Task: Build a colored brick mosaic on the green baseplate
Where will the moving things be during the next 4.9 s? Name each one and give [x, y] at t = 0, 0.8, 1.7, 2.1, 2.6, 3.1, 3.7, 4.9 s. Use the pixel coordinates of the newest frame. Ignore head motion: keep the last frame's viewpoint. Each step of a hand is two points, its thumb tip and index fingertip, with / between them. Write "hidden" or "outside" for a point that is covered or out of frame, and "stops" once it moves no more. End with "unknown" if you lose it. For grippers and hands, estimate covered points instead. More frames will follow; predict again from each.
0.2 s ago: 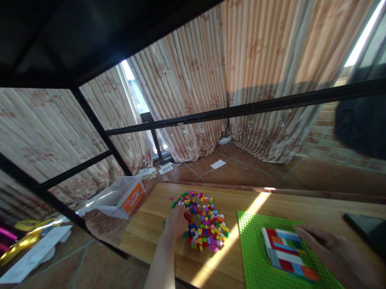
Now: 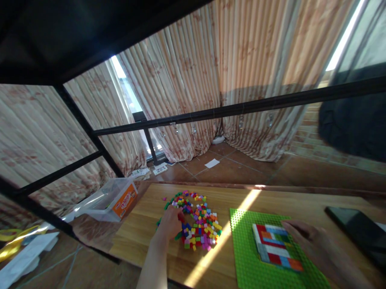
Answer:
long red brick: hidden hidden [210, 212] [246, 217] [246, 218] [246, 218] [242, 219] [301, 219]
left hand: [177, 222]/[184, 219] [183, 222]/[182, 216] [209, 210]/[207, 212] [241, 212]/[243, 223] [237, 212]/[243, 224] stops
right hand: [285, 226]/[282, 228] [284, 226]/[280, 227] [277, 219]/[271, 217] [245, 221]/[240, 225] [247, 221]/[247, 234] [248, 221]/[245, 233] [243, 223]/[241, 230] [293, 221]/[288, 218]

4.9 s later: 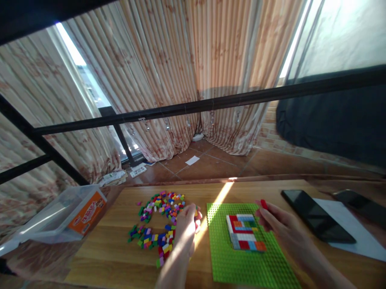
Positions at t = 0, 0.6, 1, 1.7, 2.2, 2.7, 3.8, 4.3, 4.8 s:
long red brick: [264, 206] [250, 221] [249, 220] [241, 221] [247, 223] stops
right hand: [257, 209]/[254, 207] [252, 222]/[244, 222] [251, 221]/[243, 221] [247, 220]/[243, 224] [253, 213]/[249, 216] [249, 214]/[247, 217] unknown

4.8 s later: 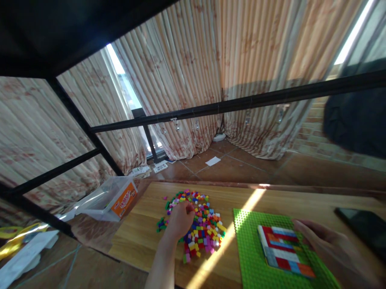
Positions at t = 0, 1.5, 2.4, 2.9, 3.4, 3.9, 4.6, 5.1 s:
dark green brick: hidden hidden hidden [235, 249] [243, 255] [252, 262] [245, 279] outside
left hand: [191, 213]/[193, 214] [208, 212]/[211, 215] [164, 209]/[167, 208] [230, 252]/[229, 250] [194, 275]/[190, 260] [190, 263]/[190, 263] [235, 281]/[224, 279] [232, 281]/[225, 282]

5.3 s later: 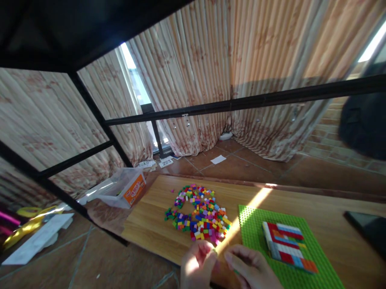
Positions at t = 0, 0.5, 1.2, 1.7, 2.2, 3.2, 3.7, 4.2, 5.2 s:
dark green brick: [229, 248] [209, 208] hidden hidden hidden [208, 214] [208, 218] [208, 216] hidden
small yellow brick: hidden hidden hidden [189, 200] [189, 208] [193, 209] stops
small blue brick: hidden hidden hidden [192, 198] [193, 204] [197, 206] [198, 207] stops
left hand: [217, 251]/[212, 255] [184, 207]/[189, 206] [188, 198]/[187, 194] [189, 204]/[188, 200] [194, 208]/[196, 207] [199, 207]/[200, 207] [200, 210]/[201, 209] [199, 209]/[200, 206] [197, 208]/[200, 204]
right hand: [225, 253]/[228, 266] [201, 209]/[202, 213] [201, 191]/[199, 195] [192, 193]/[194, 202] [192, 202]/[193, 208] [197, 202]/[201, 210] [200, 204]/[200, 210] [201, 203]/[204, 209] [200, 200]/[203, 208]

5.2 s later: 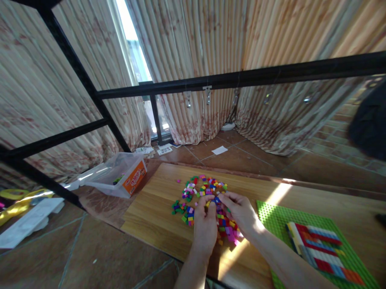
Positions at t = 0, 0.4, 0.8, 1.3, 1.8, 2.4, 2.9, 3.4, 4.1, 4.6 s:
dark green brick: hidden hidden hidden [226, 209] [227, 207] [227, 203] [230, 206] [233, 205] [236, 204] [273, 209]
small lime green brick: hidden hidden hidden hidden [203, 199] [211, 203] [214, 207] [214, 207] [205, 204] [200, 202]
left hand: [213, 202]/[215, 198] [211, 194]/[213, 193] [212, 198]/[215, 202] [212, 197]/[215, 204] [205, 199]/[207, 194] [215, 206]/[212, 201] [220, 211]/[216, 210] [218, 212]/[217, 208] [195, 181]/[193, 180] [192, 174]/[192, 178]
right hand: [218, 194]/[220, 203] [217, 193]/[215, 200] [215, 198]/[213, 201] [218, 194]/[217, 203] [217, 195]/[213, 196] [212, 204]/[210, 203] [215, 203]/[213, 207] [217, 199]/[214, 204] [226, 201]/[220, 198] [251, 200]/[244, 199]

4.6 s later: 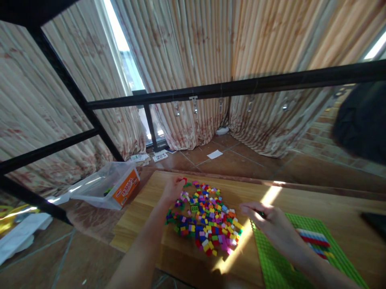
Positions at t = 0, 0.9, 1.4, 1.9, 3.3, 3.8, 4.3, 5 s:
dark green brick: [262, 214] [220, 192] [204, 184] hidden [326, 236] [317, 228] [318, 231] [298, 230]
small red brick: [184, 180] [193, 184] [167, 187] [176, 193] [283, 222] [276, 221] [270, 216] [276, 228]
left hand: [184, 182]/[185, 185] [192, 185]/[193, 189] [169, 189]/[170, 192] [174, 194]/[176, 197] [281, 220]/[286, 223] [278, 228]/[280, 223] [280, 228]/[278, 221] [291, 230]/[292, 229]
right hand: [241, 206]/[235, 205] [194, 182]/[189, 185] [194, 183]/[193, 189] unknown

